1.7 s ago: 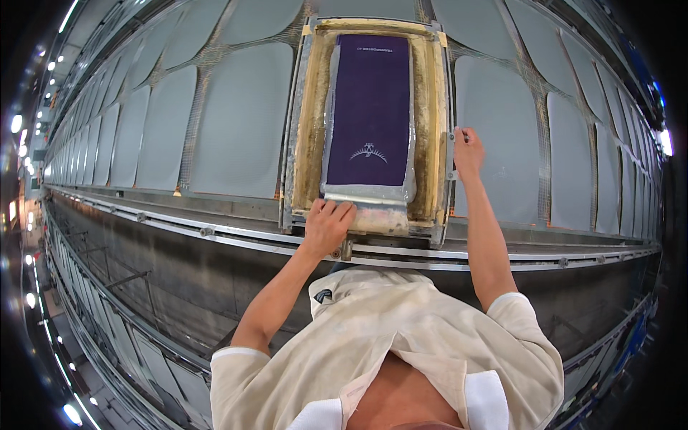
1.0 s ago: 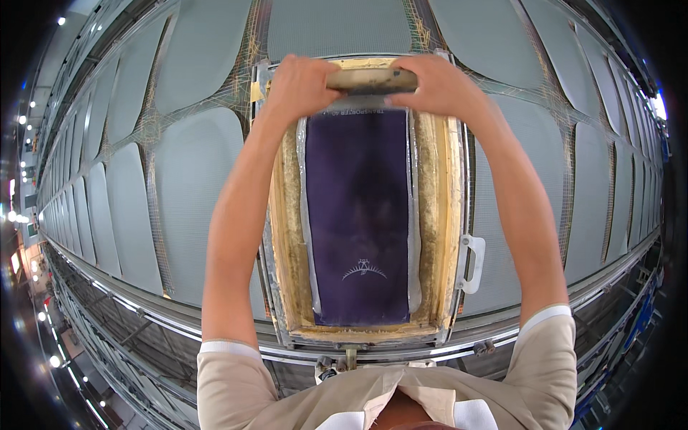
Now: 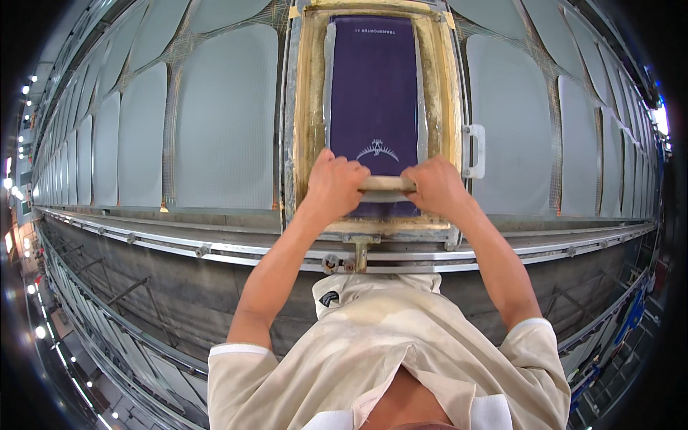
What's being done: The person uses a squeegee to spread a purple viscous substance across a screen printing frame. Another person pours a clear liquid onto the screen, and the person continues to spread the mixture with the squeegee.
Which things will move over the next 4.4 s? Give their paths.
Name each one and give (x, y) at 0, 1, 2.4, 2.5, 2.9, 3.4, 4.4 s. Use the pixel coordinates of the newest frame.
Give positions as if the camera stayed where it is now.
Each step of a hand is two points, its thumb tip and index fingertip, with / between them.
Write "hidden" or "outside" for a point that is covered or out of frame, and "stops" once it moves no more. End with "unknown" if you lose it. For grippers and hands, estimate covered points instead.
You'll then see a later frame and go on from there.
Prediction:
wooden-handled squeegee: (376, 185) (377, 75) (240, 225) (238, 227) (235, 148) (242, 20) (233, 163)
screen printing frame with purple mesh: (374, 107) (374, 107) (234, 114) (231, 115) (245, 114) stops
left hand: (356, 186)/(362, 175) (365, 83)/(361, 76) (220, 231)/(224, 220) (219, 232)/(223, 220) (215, 155)/(221, 142) (229, 33)/(227, 27) (218, 168)/(219, 159)
right hand: (407, 188)/(411, 180) (404, 87)/(409, 78) (339, 97)/(346, 106) (332, 96)/(339, 106) (337, 112)/(345, 120) (257, 26)/(268, 7) (257, 169)/(262, 155)

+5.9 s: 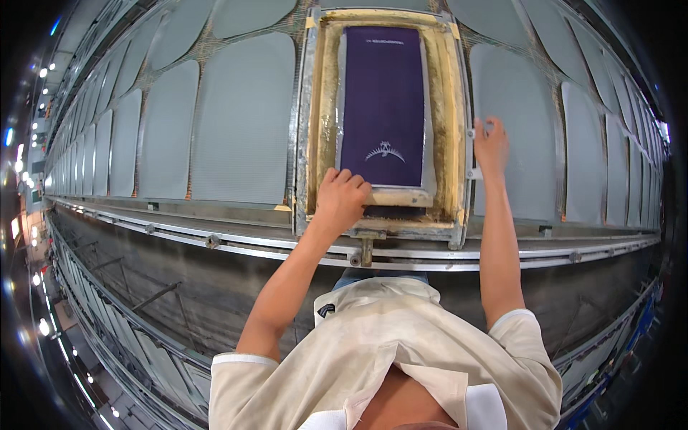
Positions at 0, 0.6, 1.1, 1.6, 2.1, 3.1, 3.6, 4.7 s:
wooden-handled squeegee: (387, 197) (294, 196) (237, 210) (257, 58) (261, 29) (255, 52) (259, 42) (229, 189)
screen printing frame with purple mesh: (383, 116) (298, 107) (250, 117) (256, 117) (256, 117) (256, 117) (256, 117) (237, 113)
left hand: (358, 203)/(366, 189) (269, 206)/(275, 193) (223, 208)/(225, 201) (239, 68)/(243, 59) (249, 43)/(247, 36) (243, 64)/(238, 60) (248, 54)/(245, 46) (214, 197)/(215, 189)
right hand: (474, 122)/(486, 121) (391, 104)/(400, 109) (334, 105)/(342, 112) (319, 105)/(332, 98) (278, 38)/(286, 28) (275, 60)/(281, 50) (278, 50)/(285, 41) (321, 98)/(330, 108)

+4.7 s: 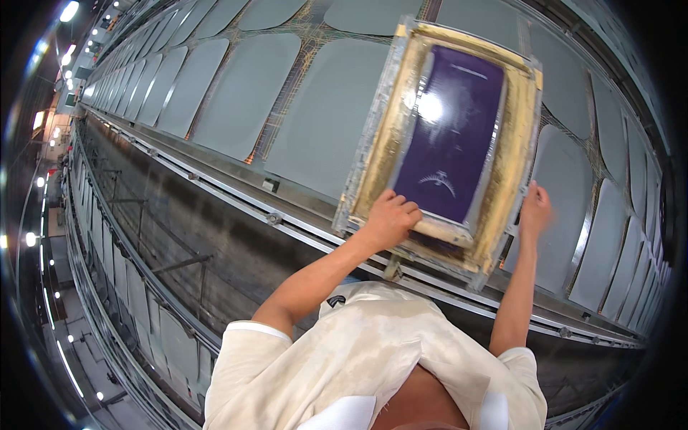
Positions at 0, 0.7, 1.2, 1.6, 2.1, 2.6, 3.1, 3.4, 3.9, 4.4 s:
wooden-handled squeegee: (430, 226) (314, 189) (374, 54) (379, 38) (320, 177) (376, 44) (374, 55) (333, 155) (323, 181) (250, 160)
screen printing frame with purple mesh: (447, 145) (347, 115) (350, 115) (350, 115) (350, 115) (350, 115) (350, 115) (350, 115) (352, 119) (278, 94)
left hand: (400, 224)/(410, 218) (296, 183)/(306, 175) (356, 55)/(359, 48) (366, 47)/(365, 37) (308, 171)/(312, 165) (362, 50)/(363, 43) (360, 61)/(362, 52) (318, 150)/(322, 146) (305, 178)/(310, 172) (234, 166)/(239, 155)
right hand: (529, 181)/(524, 189) (433, 140)/(436, 149) (409, 74)/(425, 66) (392, 53)/(403, 48) (346, 189)/(350, 178) (393, 59)/(401, 49) (390, 70)/(396, 61) (353, 165)/(360, 155) (436, 142)/(446, 148) (348, 107)/(355, 112)

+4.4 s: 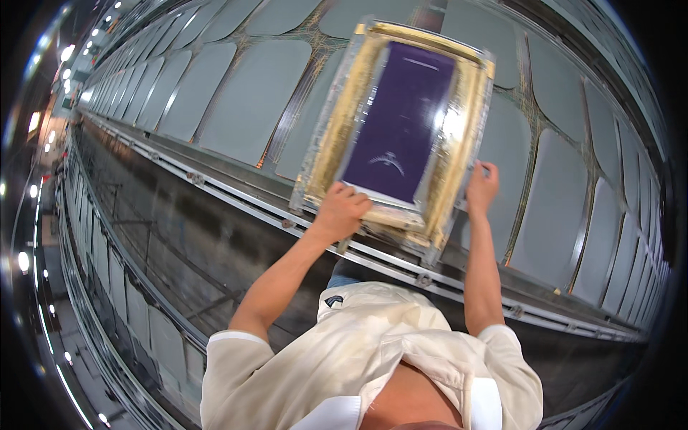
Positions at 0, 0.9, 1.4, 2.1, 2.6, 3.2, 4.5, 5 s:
wooden-handled squeegee: (382, 213) (373, 78) (388, 50) (347, 156) (391, 45) (339, 179) (226, 170) (273, 67)
screen printing frame with purple mesh: (400, 131) (361, 123) (361, 123) (361, 123) (361, 123) (361, 123) (264, 98) (268, 103)
left hand: (355, 217)/(368, 205) (354, 81)/(364, 73) (376, 56)/(380, 48) (333, 155)/(339, 147) (381, 51)/(382, 42) (323, 173)/(333, 165) (215, 172)/(220, 162) (259, 70)/(265, 66)
right hand: (479, 162)/(480, 166) (432, 141)/(443, 138) (401, 62)/(408, 57) (369, 170)/(372, 162) (405, 59)/(411, 51) (360, 189)/(365, 175) (319, 103)/(325, 110) (277, 72)/(284, 63)

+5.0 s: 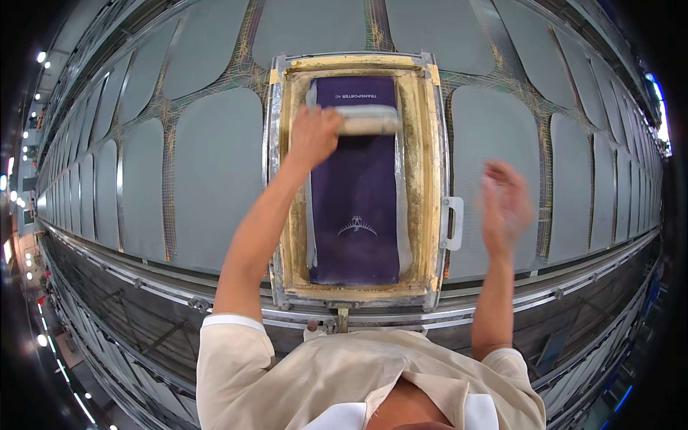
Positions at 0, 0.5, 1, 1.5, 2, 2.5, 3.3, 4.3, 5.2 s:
wooden-handled squeegee: (356, 125) (361, 99) (359, 271) (406, 233) (355, 134) (355, 72) (363, 192) (364, 242) (312, 274)
screen printing frame with purple mesh: (355, 178) (355, 178) (355, 178) (355, 178) (355, 178) (355, 178) (355, 178) (355, 178) (304, 170)
left hand: (330, 131)/(340, 123) (343, 105)/(342, 98) (331, 269)/(344, 260) (397, 218)/(408, 222) (346, 145)/(340, 136) (344, 83)/(337, 74) (348, 199)/(346, 191) (344, 248)/(349, 239) (286, 277)/(292, 268)

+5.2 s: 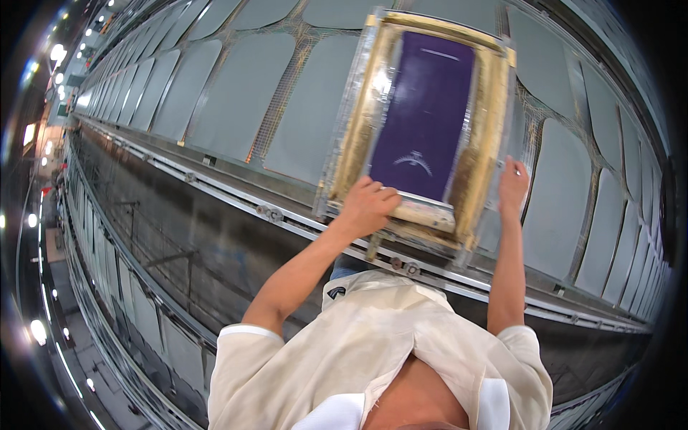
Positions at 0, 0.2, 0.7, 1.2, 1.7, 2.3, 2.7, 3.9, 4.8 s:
wooden-handled squeegee: (411, 212) (338, 202) (328, 166) (370, 41) (368, 53) (336, 137) (377, 32) (327, 180) (219, 166)
screen printing frame with purple mesh: (423, 127) (360, 110) (349, 113) (349, 113) (349, 113) (349, 113) (349, 113) (354, 117) (248, 94)
left hand: (382, 209)/(395, 201) (311, 203)/(323, 193) (306, 165)/(318, 156) (354, 49)/(354, 42) (358, 58)/(357, 50) (321, 140)/(324, 133) (364, 36)/(363, 29) (306, 179)/(314, 169) (210, 166)/(215, 156)
right hand: (508, 158)/(504, 167) (444, 136)/(443, 145) (432, 137)/(434, 146) (389, 48)/(403, 33) (386, 66)/(394, 60) (357, 154)/(363, 145) (391, 45)/(399, 36) (437, 138)/(445, 144) (305, 96)/(312, 103)

